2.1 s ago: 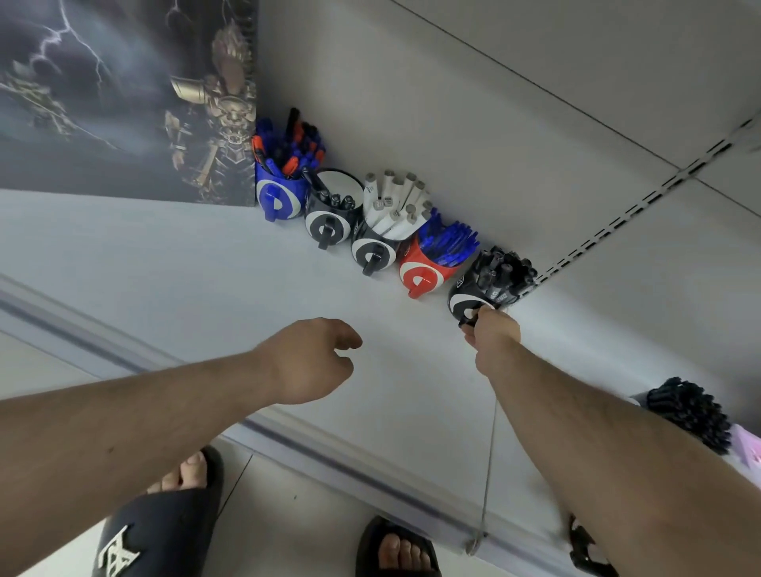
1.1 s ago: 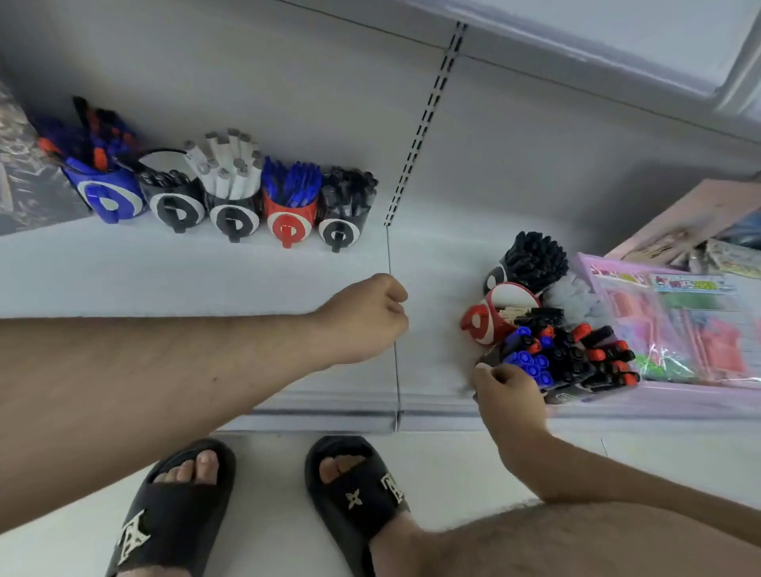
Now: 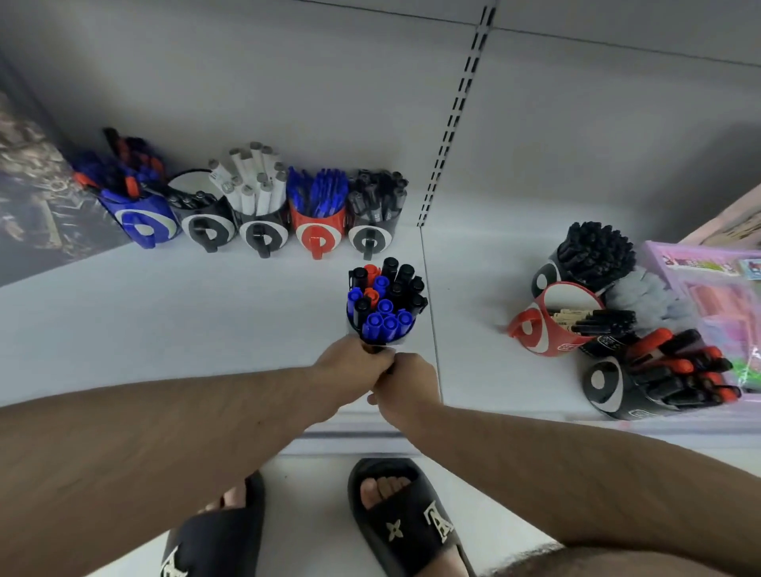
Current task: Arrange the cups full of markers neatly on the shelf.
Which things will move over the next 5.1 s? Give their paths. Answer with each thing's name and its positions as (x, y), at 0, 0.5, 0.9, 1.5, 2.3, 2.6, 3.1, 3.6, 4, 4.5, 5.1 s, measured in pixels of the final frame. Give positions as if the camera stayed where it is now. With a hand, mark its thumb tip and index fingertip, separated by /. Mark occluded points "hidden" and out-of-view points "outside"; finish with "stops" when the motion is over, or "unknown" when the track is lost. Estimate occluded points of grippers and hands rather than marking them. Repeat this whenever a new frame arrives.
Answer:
black mug of blue, black and red markers: (383, 307) (379, 303) (371, 303) (215, 285) (146, 250) (157, 240) (158, 243) (151, 250) (152, 247) (143, 237) (156, 256)
red mug of black and cream markers: (561, 319) (561, 319) (541, 300) (337, 256) (241, 270) (227, 252) stops
left hand: (390, 349)/(385, 368) (395, 341)/(382, 358) (350, 341)/(364, 352) (207, 340)/(227, 342) (139, 279)/(156, 291) (141, 274)/(162, 284) (141, 271)/(165, 282) (131, 276)/(154, 289) (129, 272)/(152, 287) (130, 259)/(104, 258) (481, 319)/(473, 308)
right hand: (387, 379)/(372, 384) (493, 320)/(495, 325) (513, 322)/(502, 318) (354, 305)/(340, 323) (249, 307)/(237, 315) (226, 287)/(219, 296) (224, 280)/(226, 294) (231, 283)/(238, 289) (226, 283)/(230, 288) (235, 270)/(241, 286) (482, 332)/(463, 347)

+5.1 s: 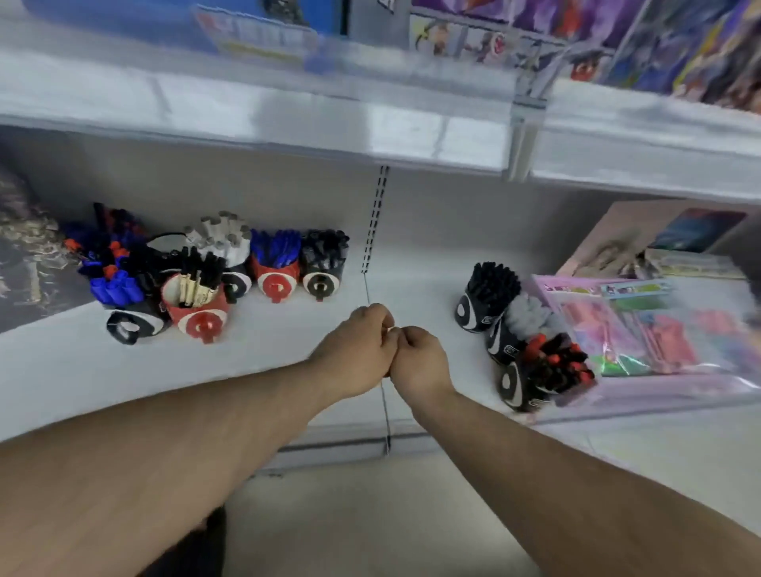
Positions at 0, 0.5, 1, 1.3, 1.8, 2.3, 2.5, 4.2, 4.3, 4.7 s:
black mug of red and black markers: (542, 372) (545, 371) (546, 370) (505, 363) (480, 396) (462, 375) (429, 357) hidden (309, 333) (264, 322)
black mug of light gray pens: (517, 326) (517, 326) (517, 326) (517, 326) (517, 326) (517, 326) (517, 326) (454, 313) (423, 313) (340, 316)
left hand: (394, 326)/(390, 321) (491, 371)/(486, 364) (460, 377)/(456, 367) (439, 317)/(442, 311) (441, 341)/(442, 366) (434, 356)/(431, 364) (399, 348)/(396, 364) unknown
right hand: (399, 338)/(386, 350) (522, 375)/(562, 401) (516, 372)/(560, 367) (492, 393)/(509, 359) (517, 417)/(468, 392) (506, 401)/(455, 354) (515, 362)/(512, 349) (466, 350)/(454, 359) (439, 350)/(429, 360) (361, 357)/(351, 363)

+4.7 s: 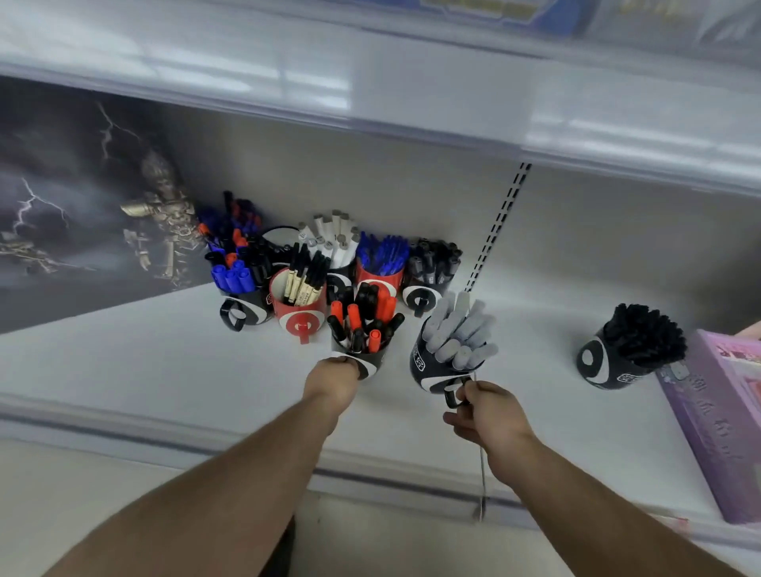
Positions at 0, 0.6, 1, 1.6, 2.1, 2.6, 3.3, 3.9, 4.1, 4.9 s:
black mug of red and black markers: (363, 332) (349, 309) stops
black mug of light gray pens: (451, 346) (406, 313) stops
black mug of black pens: (628, 346) (628, 346) (628, 346) (634, 345) (621, 358) (524, 391) (523, 378) (500, 368) (498, 364) (463, 309)
left hand: (349, 368)/(354, 378) (345, 338)/(350, 341) (355, 331)/(336, 328) (516, 369)/(511, 355) (516, 388)/(514, 372) (462, 406)/(495, 357) (491, 404)/(484, 391) (443, 392)/(450, 381) (406, 380)/(413, 365) (389, 373)/(389, 345)
right hand: (467, 397)/(456, 403) (412, 351)/(399, 354) (432, 346)/(423, 356) (600, 346)/(681, 368) (587, 365)/(647, 355) (538, 431)/(551, 385) (545, 410)/(547, 402) (512, 400)/(498, 417) (506, 401)/(494, 415) (461, 335)/(452, 340)

